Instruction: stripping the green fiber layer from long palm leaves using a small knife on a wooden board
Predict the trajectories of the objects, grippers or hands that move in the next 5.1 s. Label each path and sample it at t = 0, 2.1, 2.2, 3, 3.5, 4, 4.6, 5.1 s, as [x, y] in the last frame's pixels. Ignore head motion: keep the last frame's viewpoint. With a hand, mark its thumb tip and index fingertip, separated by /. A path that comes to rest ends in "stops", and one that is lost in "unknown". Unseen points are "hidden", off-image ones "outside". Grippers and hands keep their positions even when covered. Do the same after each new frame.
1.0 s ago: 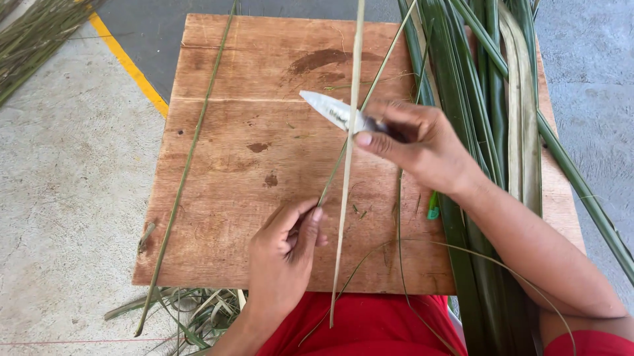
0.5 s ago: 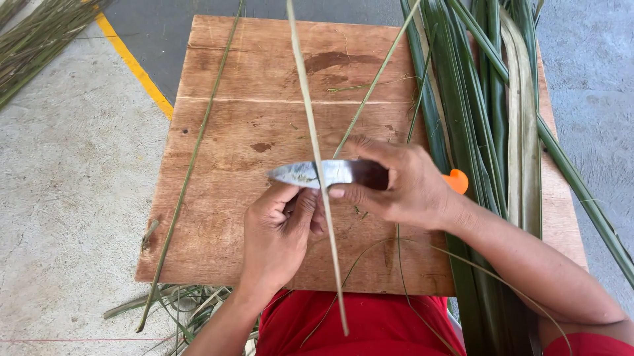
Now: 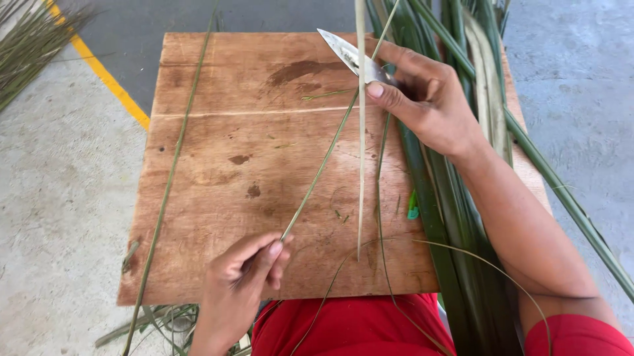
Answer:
small knife with orange handle: [378, 74] [389, 106] [372, 106] [357, 129] [388, 103] [340, 180] [343, 187] [377, 116]
long thin palm leaf rib: [332, 146] [329, 170] [325, 168] [324, 149] [337, 142] [316, 157] [319, 162] [337, 150]
right hand: [370, 91]/[372, 48] [378, 62]/[383, 82] [360, 83]/[366, 100] [334, 151]/[332, 120] [371, 95]/[368, 78] [316, 206]/[310, 170] [316, 214]/[310, 174] [359, 118]/[349, 94]

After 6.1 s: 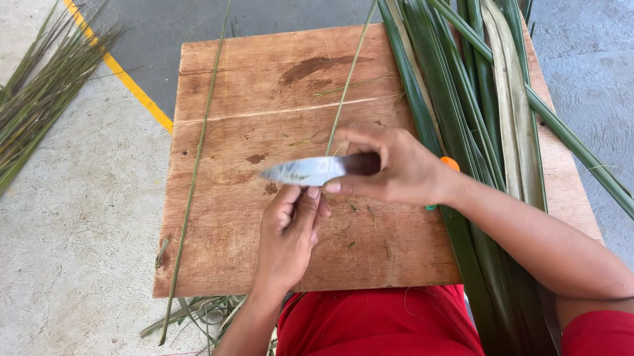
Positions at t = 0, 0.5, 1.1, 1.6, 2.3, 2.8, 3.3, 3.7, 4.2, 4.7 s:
small knife with orange handle: [357, 166] [364, 139] [370, 133] [370, 140] [366, 160] [374, 122] [384, 106] [387, 106] [378, 127] [374, 148]
long thin palm leaf rib: [330, 146] [332, 160] [331, 153] [330, 155] [332, 156] [335, 156] [342, 158] [335, 155] [342, 151] [341, 154]
left hand: [314, 191]/[328, 191] [320, 190]/[334, 195] [311, 223]/[327, 224] [314, 203]/[330, 199] [322, 214]/[328, 203] [321, 237]/[325, 222] [314, 272]/[319, 256] [323, 260]/[328, 239] [332, 190]/[334, 164] [331, 202]/[344, 182]
right hand: [336, 191]/[324, 149] [345, 162]/[340, 132] [354, 141]/[339, 124] [357, 150]/[339, 126] [338, 186]/[339, 148] [356, 142]/[344, 99] [363, 116]/[354, 85] [366, 122]/[354, 85] [355, 151]/[347, 115] [349, 170]/[346, 130]

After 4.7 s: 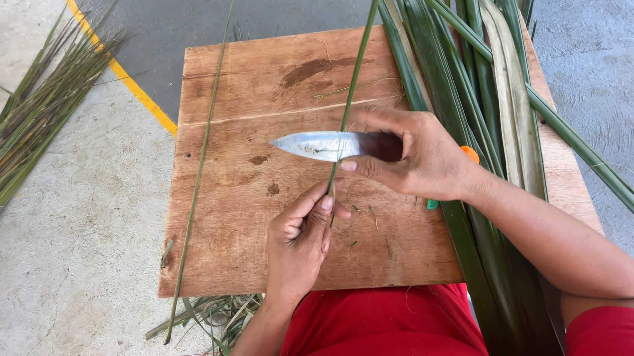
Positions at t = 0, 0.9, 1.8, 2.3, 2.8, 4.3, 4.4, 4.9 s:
small knife with orange handle: [371, 147] [366, 160] [361, 178] [368, 174] [369, 166] [364, 165] [359, 174] [361, 172]
long thin palm leaf rib: [338, 153] [343, 140] [339, 152] [339, 153] [345, 148] [346, 149] [339, 156] [337, 155]
right hand: [346, 170]/[342, 129] [348, 184]/[340, 156] [349, 201]/[341, 181] [344, 200]/[346, 169] [352, 193]/[334, 144] [345, 194]/[328, 138] [341, 205]/[331, 157] [336, 200]/[329, 156]

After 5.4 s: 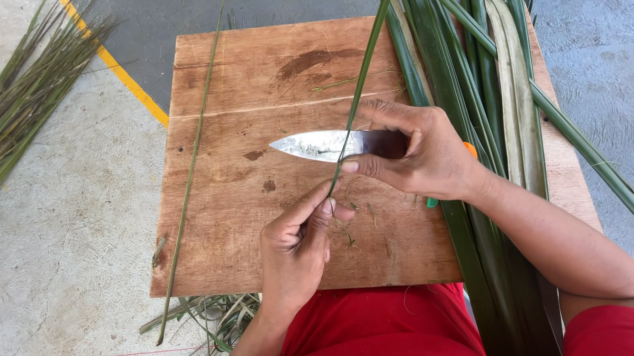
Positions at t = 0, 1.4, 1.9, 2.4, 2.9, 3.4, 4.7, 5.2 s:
small knife with orange handle: [371, 145] [436, 39] [473, 12] [504, 24] [394, 123] [425, 93] [366, 172] [369, 161]
long thin palm leaf rib: [343, 153] [352, 146] [337, 158] [335, 146] [333, 132] [349, 144] [342, 147] [344, 142]
narrow green leaf strip: hidden [387, 81] [380, 112] [338, 190] stops
left hand: [328, 206]/[336, 183] [288, 272]/[297, 252] unknown
right hand: [349, 171]/[343, 123] [412, 52]/outside [449, 17]/outside [493, 4]/outside [388, 118]/[356, 90] [424, 68]/[381, 56] [340, 199]/[343, 165] [346, 190]/[334, 145]

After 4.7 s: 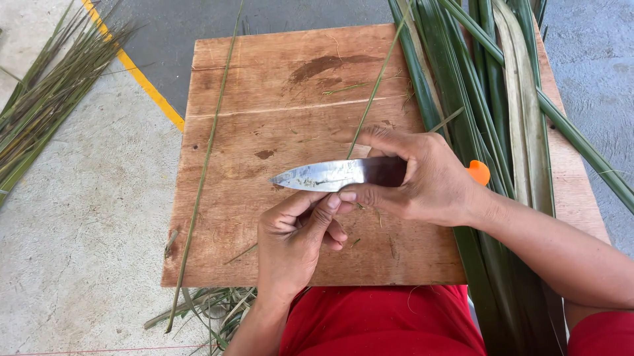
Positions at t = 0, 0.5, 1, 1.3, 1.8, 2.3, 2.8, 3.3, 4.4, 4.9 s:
small knife with orange handle: [376, 172] [380, 161] [384, 152] [402, 113] [412, 109] [490, 64] [426, 99] [378, 166] [379, 154] [429, 81]
long thin palm leaf rib: [353, 148] [355, 143] [350, 137] [357, 145] [364, 143] [348, 143] [357, 153] [356, 146] [356, 144] [367, 141]
left hand: [334, 201]/[342, 189] [336, 203]/[340, 185] [328, 204]/[336, 189] [331, 215]/[338, 200] [331, 225]/[338, 210] [316, 218]/[326, 210] [332, 202]/[344, 199] [331, 198]/[342, 189] [336, 202]/[352, 195] [332, 216]/[345, 207]
right hand: [350, 198]/[353, 166] [356, 189]/[345, 145] [352, 176]/[352, 122] [376, 138]/[373, 100] [385, 134]/[380, 97] [459, 26]/outside [410, 90]/[390, 89] [351, 193]/[349, 164] [356, 178]/[350, 152] [408, 97]/[404, 68]

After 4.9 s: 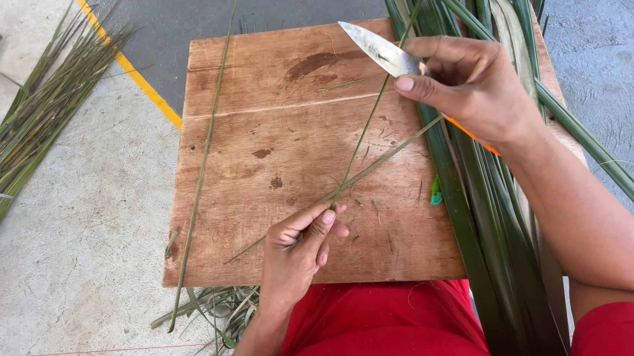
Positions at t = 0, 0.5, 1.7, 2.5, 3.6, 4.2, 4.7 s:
small knife with orange handle: [420, 77] [392, 128] [551, 34] [360, 165] [368, 154] [410, 86] [399, 115]
long thin palm leaf rib: [361, 138] [349, 149] [375, 161] [349, 141] [350, 137] [358, 132] [346, 139]
left hand: [329, 214]/[341, 205] [330, 209]/[341, 197] [301, 252]/[315, 249] [327, 183]/[343, 186] [328, 191]/[344, 202] [304, 238]/[317, 249] [292, 251]/[301, 268]
right hand: [400, 93]/[395, 64] [365, 152]/[361, 118] outside/[525, 22] [350, 182]/[336, 159] [351, 183]/[333, 138] [394, 98]/[387, 69] [388, 114]/[373, 105]

